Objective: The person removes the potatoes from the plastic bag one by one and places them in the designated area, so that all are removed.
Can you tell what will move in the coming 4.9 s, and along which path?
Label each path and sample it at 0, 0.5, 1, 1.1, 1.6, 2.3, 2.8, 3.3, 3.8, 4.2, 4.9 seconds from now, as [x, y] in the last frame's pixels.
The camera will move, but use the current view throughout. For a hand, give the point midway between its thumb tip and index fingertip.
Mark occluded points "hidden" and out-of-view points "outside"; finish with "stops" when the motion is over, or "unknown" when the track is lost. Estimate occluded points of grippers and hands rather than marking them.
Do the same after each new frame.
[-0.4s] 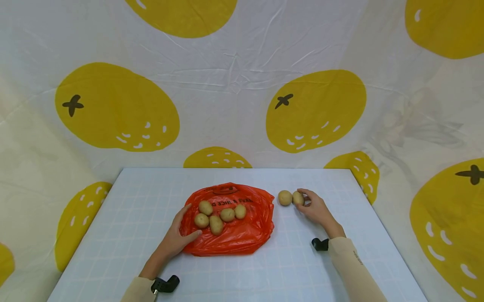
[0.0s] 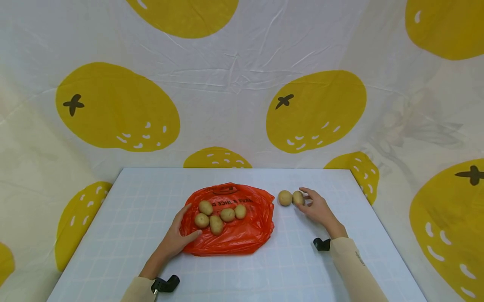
right hand: [298, 198] [295, 194] [278, 189] [274, 188] [257, 189] [238, 195] [232, 200] [229, 204] [228, 209] [227, 212] [227, 215]

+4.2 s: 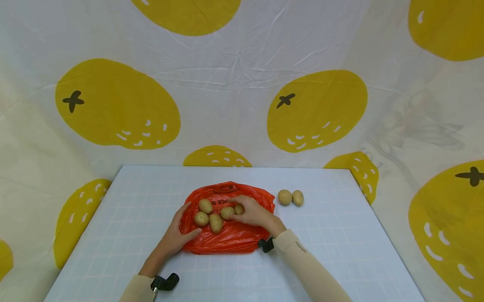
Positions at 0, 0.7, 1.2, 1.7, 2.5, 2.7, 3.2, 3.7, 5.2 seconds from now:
small rounded potato: [227, 213] [227, 213] [227, 213] [229, 209] [236, 199] [239, 197] [250, 191] [257, 189] [283, 189]
right hand: [227, 210] [227, 214] [226, 214] [228, 210] [236, 202] [240, 200] [252, 193] [258, 191] [285, 191]

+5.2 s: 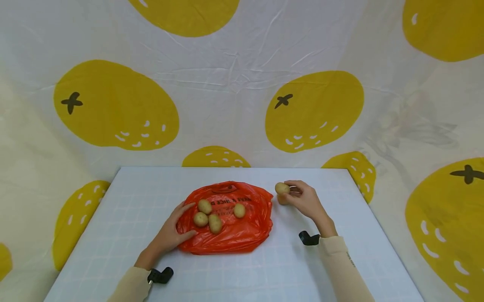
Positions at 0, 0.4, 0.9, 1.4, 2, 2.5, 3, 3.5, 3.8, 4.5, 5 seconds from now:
small rounded potato: [282, 189] [289, 189] [297, 189] [303, 192] [309, 194] stops
right hand: [284, 190] [291, 191] [299, 192] [306, 194] [312, 196] stops

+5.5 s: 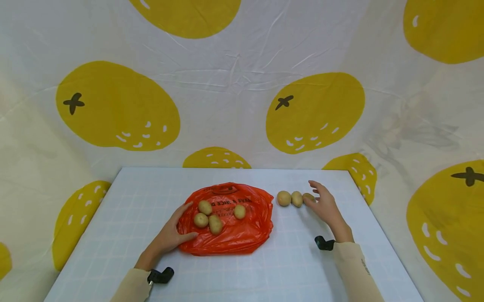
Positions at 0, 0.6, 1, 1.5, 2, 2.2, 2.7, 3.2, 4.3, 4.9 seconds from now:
right hand: [307, 191] [283, 185] [263, 184] [236, 191] [218, 198] [217, 204] [214, 219] [212, 222] [211, 226] [213, 217]

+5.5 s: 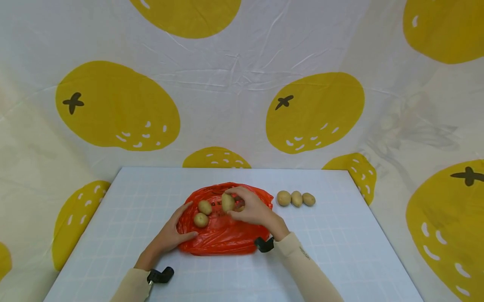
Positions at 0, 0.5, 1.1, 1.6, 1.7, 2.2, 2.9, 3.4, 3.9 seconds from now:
larger oblong potato: [228, 203] [241, 197] [260, 191] [271, 191] [274, 191] [280, 192] [293, 193] [299, 194] [308, 196]
right hand: [225, 205] [239, 199] [260, 193] [271, 193] [273, 193] [279, 194] [293, 195] [299, 195] [307, 196]

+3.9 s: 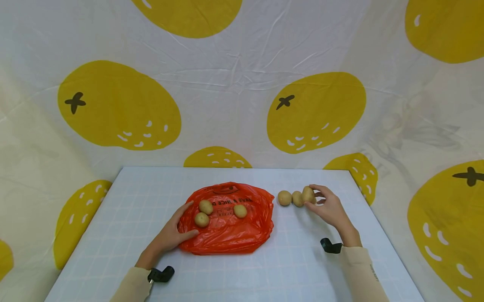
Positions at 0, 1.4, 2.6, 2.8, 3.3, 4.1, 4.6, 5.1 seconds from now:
larger oblong potato: [309, 196] [323, 199] stops
right hand: [308, 196] [323, 199] [322, 201] [323, 201] [322, 201] [322, 197] [304, 188] [287, 185]

